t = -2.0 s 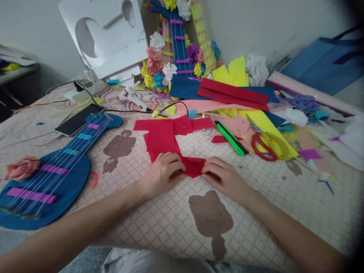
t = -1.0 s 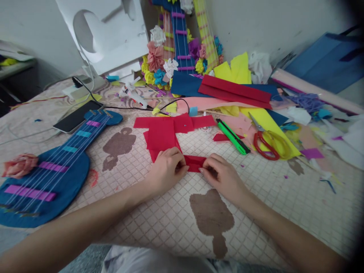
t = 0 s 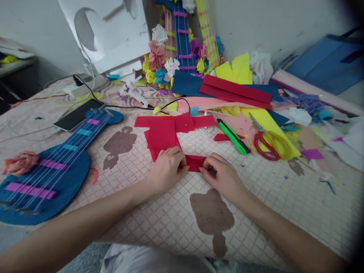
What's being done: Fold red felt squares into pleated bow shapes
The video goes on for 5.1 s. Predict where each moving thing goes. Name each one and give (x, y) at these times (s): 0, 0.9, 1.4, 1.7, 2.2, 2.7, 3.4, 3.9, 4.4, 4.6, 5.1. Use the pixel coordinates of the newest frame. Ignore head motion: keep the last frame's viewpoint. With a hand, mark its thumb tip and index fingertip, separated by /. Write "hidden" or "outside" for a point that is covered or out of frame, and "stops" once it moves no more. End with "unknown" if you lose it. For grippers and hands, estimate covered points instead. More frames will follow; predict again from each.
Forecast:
left hand: (185, 165)/(183, 168) (184, 165)/(194, 159) (189, 164)/(193, 158) (185, 166)/(190, 159) (188, 172)/(190, 162) (184, 163)/(187, 161) (186, 168)/(183, 167) (184, 165)/(183, 166) (178, 159)/(184, 156) (172, 156)/(178, 152) (167, 153)/(173, 151)
right hand: (205, 168)/(208, 173) (204, 173)/(196, 166) (200, 167)/(200, 160) (202, 167)/(202, 160) (206, 171)/(199, 165) (205, 169)/(201, 163) (205, 169)/(208, 171) (205, 168)/(207, 170) (207, 168)/(203, 159) (208, 167)/(203, 157) (210, 162)/(206, 156)

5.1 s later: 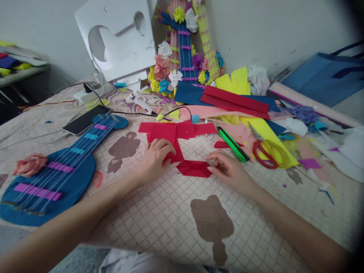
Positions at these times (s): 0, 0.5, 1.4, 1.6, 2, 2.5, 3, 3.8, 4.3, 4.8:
left hand: (169, 159)/(175, 157) (182, 173)/(184, 169) (179, 167)/(180, 168) (179, 165)/(181, 166) (181, 168)/(182, 168) (181, 166)/(182, 168) (180, 163)/(181, 167) (176, 164)/(180, 165) (180, 165)/(181, 162) (183, 169)/(182, 164)
right hand: (211, 168)/(206, 162) (208, 175)/(207, 171) (206, 175)/(208, 179) (206, 176)/(208, 179) (206, 175)/(207, 178) (199, 168)/(198, 171) (193, 169)/(194, 170) (193, 170)/(194, 169) stops

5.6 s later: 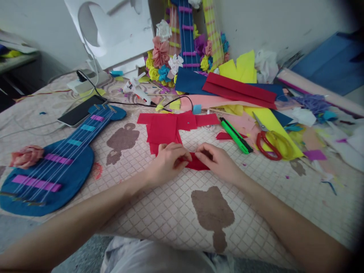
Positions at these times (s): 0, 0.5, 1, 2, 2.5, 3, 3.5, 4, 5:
left hand: (185, 162)/(189, 162) (188, 171)/(186, 164) (188, 165)/(186, 166) (187, 162)/(189, 160) (188, 164)/(187, 162) (188, 162)/(194, 159) (188, 161)/(193, 162) (193, 164)/(192, 163) (188, 160)/(190, 158)
right hand: (197, 154)/(198, 158) (210, 174)/(211, 170) (208, 167)/(211, 170) (209, 164)/(208, 160) (207, 165)/(208, 164) (207, 168)/(202, 159) (207, 172)/(201, 165) (210, 170)/(202, 165) (205, 164)/(203, 159)

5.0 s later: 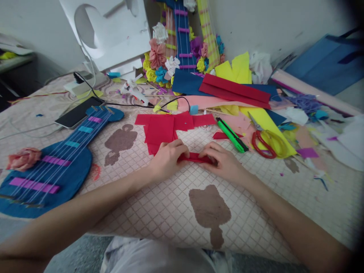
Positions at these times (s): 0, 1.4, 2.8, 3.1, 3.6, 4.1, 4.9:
red felt square: (195, 158) (195, 156) (196, 154) (197, 150) (195, 157) (196, 151) (205, 154)
left hand: (185, 159)/(187, 157) (186, 152)/(186, 152) (193, 154)/(190, 156) (192, 151)/(187, 154) (196, 158)/(193, 160) (189, 148)/(188, 148) (196, 150)/(194, 152)
right hand: (202, 163)/(200, 158) (203, 155)/(204, 154) (202, 154)/(201, 157) (213, 147)/(209, 149) (199, 159)/(201, 160) (206, 153)/(210, 158) (214, 151)/(215, 155)

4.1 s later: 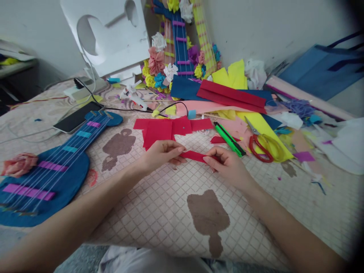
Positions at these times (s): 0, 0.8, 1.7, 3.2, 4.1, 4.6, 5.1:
red felt square: (193, 155) (202, 158) (227, 137) (234, 139) stops
red felt square: (158, 132) (158, 132) (158, 132) (163, 142) (187, 157) stops
left hand: (187, 152)/(186, 153) (194, 154)/(192, 157) (214, 137)/(215, 141) (157, 146)/(162, 146) (178, 168)/(183, 169) (176, 165)/(180, 167) (178, 164)/(178, 167)
right hand: (204, 158)/(207, 162) (212, 156)/(213, 159) (240, 144)/(244, 141) (200, 157)/(196, 158) (204, 170)/(202, 175) (201, 171)/(198, 174) (219, 180)/(212, 164)

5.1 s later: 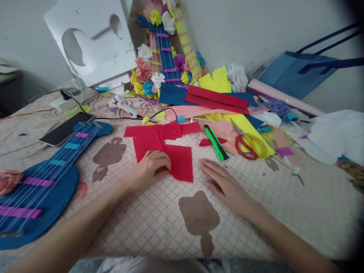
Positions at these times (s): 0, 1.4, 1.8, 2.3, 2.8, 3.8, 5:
red felt square: (179, 162) (168, 160) (171, 162) (181, 163) stops
right hand: (208, 181)/(201, 166) (184, 201)/(178, 186) (189, 208)/(182, 194) (200, 183)/(189, 169) (193, 176)/(190, 178) (188, 172)/(189, 174) (187, 171)/(187, 172)

